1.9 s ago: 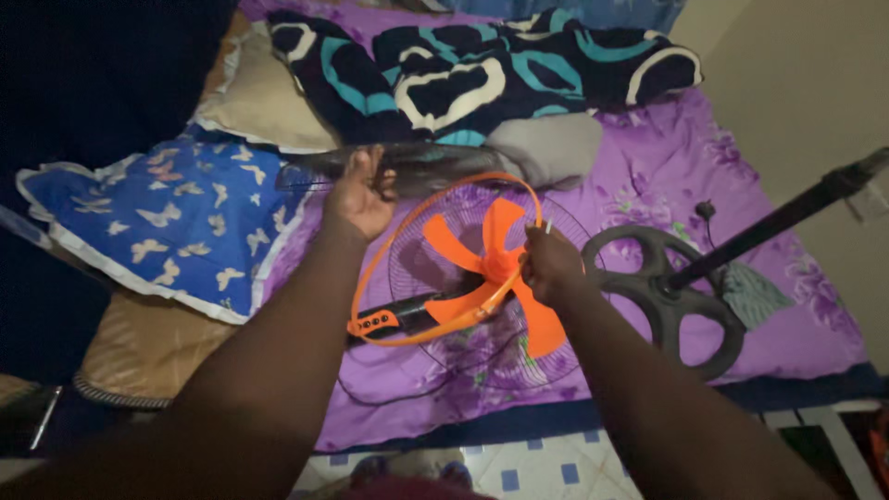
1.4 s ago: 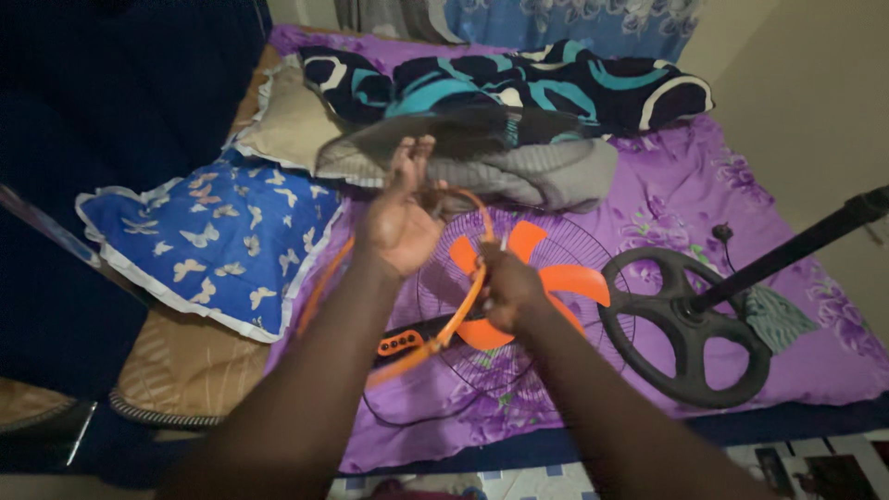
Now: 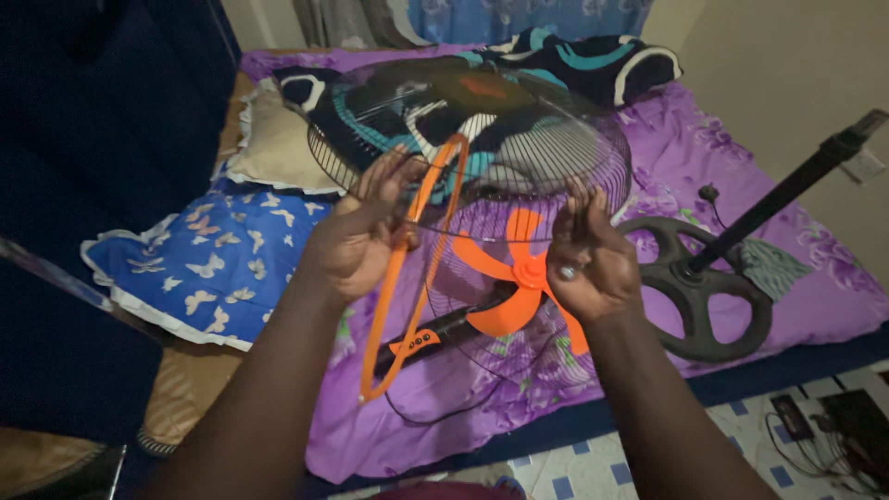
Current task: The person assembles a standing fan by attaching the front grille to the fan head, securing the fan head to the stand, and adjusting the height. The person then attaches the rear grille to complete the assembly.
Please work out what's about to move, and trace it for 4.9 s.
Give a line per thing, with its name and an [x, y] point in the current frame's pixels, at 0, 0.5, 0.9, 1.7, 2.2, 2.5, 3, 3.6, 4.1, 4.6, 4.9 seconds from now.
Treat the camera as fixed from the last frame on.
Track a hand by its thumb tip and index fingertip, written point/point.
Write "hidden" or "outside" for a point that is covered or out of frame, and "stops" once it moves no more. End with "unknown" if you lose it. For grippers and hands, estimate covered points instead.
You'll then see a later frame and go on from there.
black wire front fan grille: [469, 136] [621, 91] [556, 219] [535, 276] [522, 280] [518, 284] stops
orange plastic rim ring: [414, 267] [281, 202] [348, 359] [383, 381] [358, 398] [357, 407] stops
small screwdriver: [574, 268] [699, 255] [726, 274] [673, 290] [638, 279] [633, 286] [636, 283] [634, 288] [633, 290] [630, 278] [629, 271]
left hand: [389, 188]/[402, 154] [222, 82]/[232, 79] [423, 184]/[397, 236] [445, 274]/[398, 297] [446, 296]/[402, 306] [446, 294]/[404, 306] [445, 296]/[405, 313] [436, 304]/[414, 313] [441, 295]/[409, 315] [437, 299]/[405, 322] [434, 296]/[405, 321]
right hand: [602, 202]/[592, 191] [760, 187]/[752, 196] [715, 262]/[707, 253] [655, 289]/[643, 282] [617, 290]/[614, 302] [612, 302]/[610, 309] [610, 298]/[613, 309] [618, 309]/[613, 308] [621, 329]/[604, 304] [623, 313]/[611, 287] [611, 268]/[627, 301]

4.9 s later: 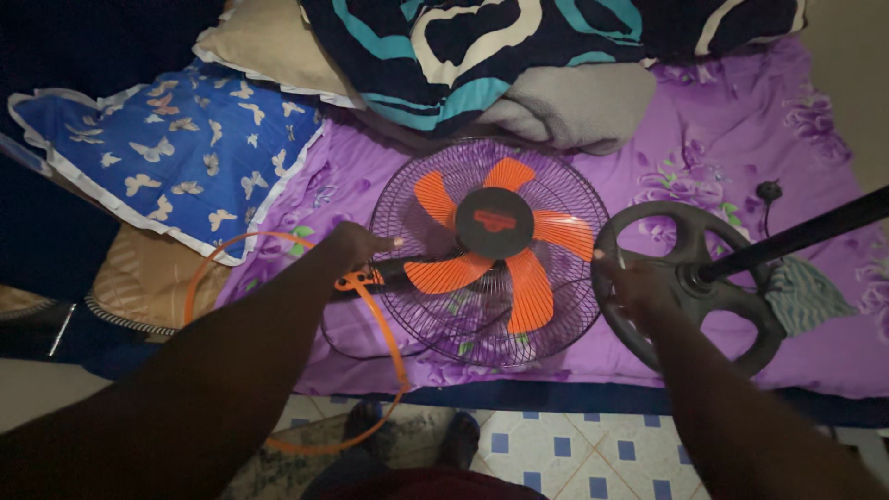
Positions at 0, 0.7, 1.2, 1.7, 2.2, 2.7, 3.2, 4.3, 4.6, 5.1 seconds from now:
black wire front fan grille: [490, 247] [493, 248] [494, 245] [494, 241] [496, 248] [497, 250] [494, 252] [495, 245] [510, 248] [510, 248]
orange plastic rim ring: [296, 342] [304, 340] [306, 336] [307, 336] [307, 344] [313, 341] [310, 343] [310, 365] [244, 333] [400, 222]
small screwdriver: [621, 262] [627, 262] [627, 260] [628, 256] [646, 210] [603, 187] [605, 198] [619, 198] [654, 155] [477, 148]
left hand: [400, 245]/[366, 265] [401, 244]/[364, 260] [399, 247]/[369, 260] [393, 248]/[385, 247] [396, 254]/[374, 267] [395, 257]/[379, 267] [388, 256]/[373, 258] [389, 281]/[343, 273] [261, 208]/[260, 168] outside
right hand: [601, 256]/[610, 294] [605, 256]/[619, 286] [601, 252]/[604, 271] [604, 246]/[624, 263] [619, 212]/[630, 238] [576, 193]/[590, 204] [576, 201]/[596, 207] [590, 189]/[612, 214] [628, 152]/[620, 156] [434, 185]/[440, 167]

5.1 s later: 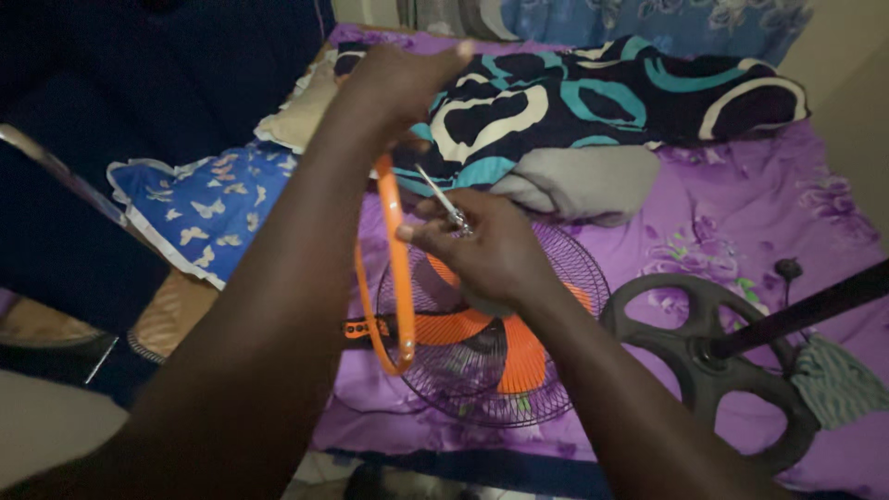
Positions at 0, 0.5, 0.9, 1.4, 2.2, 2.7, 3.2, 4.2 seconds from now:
black wire front fan grille: [503, 317] [503, 317] [503, 317] [503, 317] [503, 317] [503, 317] [503, 317] [500, 297]
orange plastic rim ring: [385, 264] [460, 265] [492, 284] [488, 294] [510, 305] stops
small screwdriver: [449, 207] [545, 201] [602, 240] [610, 283] [646, 334] [643, 341] stops
left hand: [469, 53]/[446, 73] [479, 74]/[478, 96] [391, 314]/[380, 307] [380, 335]/[389, 341] [411, 334]/[408, 318] [409, 330]/[402, 314] [401, 325]/[397, 318] [398, 330]/[388, 321]
right hand: [407, 233]/[421, 221] [525, 202]/[526, 221] [578, 243]/[582, 253] [597, 287]/[595, 292] [629, 329]/[629, 332] [628, 341]/[622, 359] [622, 373]/[624, 356] [629, 336]/[617, 357]

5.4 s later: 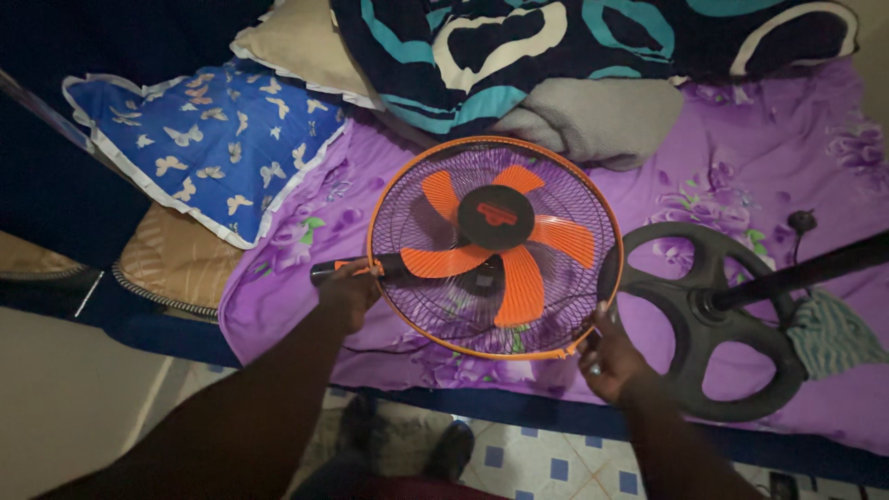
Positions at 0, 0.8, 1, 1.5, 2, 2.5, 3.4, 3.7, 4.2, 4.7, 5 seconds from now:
black wire front fan grille: [495, 242] [481, 247] [473, 246] stops
orange plastic rim ring: [495, 247] [480, 253] [472, 257] [471, 259] [477, 256] [476, 262] [477, 255] [473, 255] [478, 255] stops
small screwdriver: [601, 347] [593, 341] [587, 347] [583, 357] [585, 362] [590, 376] stops
left hand: [373, 271]/[373, 262] [379, 178]/[372, 181] [402, 159]/[398, 160] [413, 160]/[413, 158] [414, 165]/[417, 163] [434, 156]/[439, 160] [428, 147]/[437, 150] [403, 159]/[407, 162] [389, 171]/[399, 169] [388, 176]/[396, 170] [380, 188]/[384, 195]
right hand: [603, 304]/[593, 319] [591, 319]/[580, 336] [587, 327]/[574, 343] [580, 338]/[568, 342] [581, 342]/[567, 350] [582, 360]/[573, 360] [586, 351]/[579, 349] stops

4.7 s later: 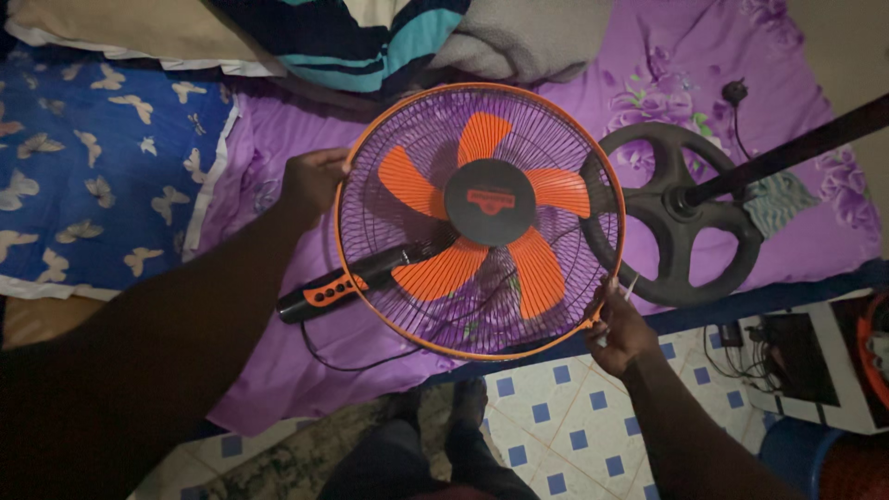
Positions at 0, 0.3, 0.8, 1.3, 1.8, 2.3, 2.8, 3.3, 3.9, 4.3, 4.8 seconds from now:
black wire front fan grille: [485, 218] [486, 215] [489, 209] [482, 204] [479, 201] [477, 198] [467, 200] [454, 209] [464, 210] stops
orange plastic rim ring: [479, 222] [482, 219] [485, 214] [479, 210] [478, 206] [475, 205] [465, 210] [452, 218] [462, 217] stops
small screwdriver: [624, 301] [624, 299] [625, 292] [623, 281] [622, 283] [619, 281] [617, 288] stops
left hand: [350, 163]/[355, 153] [342, 178]/[348, 185] [348, 224]/[345, 228] [336, 203]/[340, 211] [337, 198]/[343, 203] [340, 186]/[343, 192] [378, 115]/[366, 120] [422, 95]/[424, 88] [448, 83]/[450, 82] [441, 82]/[443, 82] [442, 77]/[444, 85]
right hand: [614, 281]/[604, 282] [615, 277]/[604, 279] [614, 274]/[606, 277] [611, 262]/[603, 268] [612, 261]/[601, 276] [609, 260]/[600, 272] [606, 269]/[595, 279] stops

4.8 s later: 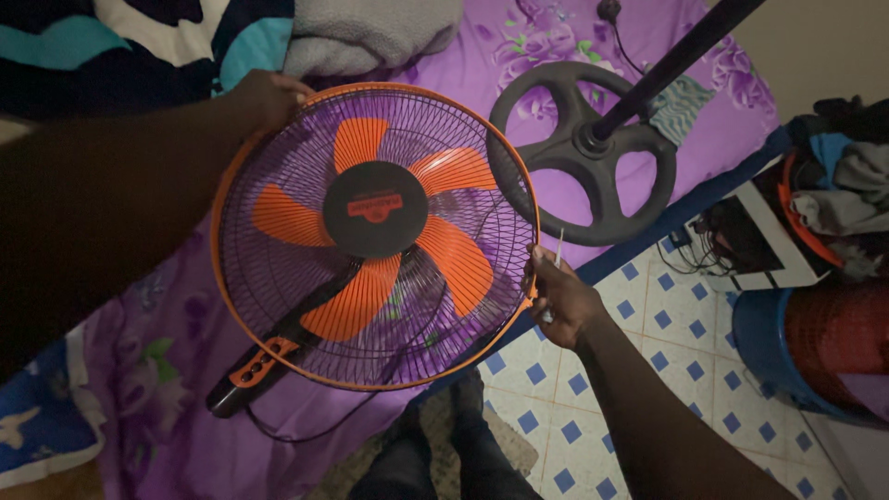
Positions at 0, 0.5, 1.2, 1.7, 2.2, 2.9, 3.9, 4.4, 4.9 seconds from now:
black wire front fan grille: [376, 229] [374, 226] [375, 229] [371, 227] [374, 227] [376, 226] [377, 221] [388, 223] [392, 242]
orange plastic rim ring: [375, 236] [374, 233] [373, 237] [369, 235] [373, 233] [374, 233] [378, 228] [387, 228] [390, 247]
small screwdriver: [556, 267] [556, 262] [556, 265] [556, 264] [560, 265] [560, 265] [561, 270] [565, 294] [560, 309]
left hand: [305, 99]/[312, 106] [305, 109]/[328, 106] [305, 104]/[309, 95] [304, 107]/[304, 98] [312, 101]/[322, 97] [299, 100]/[304, 99] [230, 172]/[242, 163] [218, 232]/[217, 195] [239, 310]/[229, 277]
right hand: [538, 249]/[530, 256] [538, 242]/[531, 254] [539, 251]/[527, 253] [538, 250]/[528, 249] [542, 251]/[530, 246] [543, 252]/[532, 249] [544, 253]/[535, 266] [545, 275]/[536, 279] [542, 296]/[534, 301]

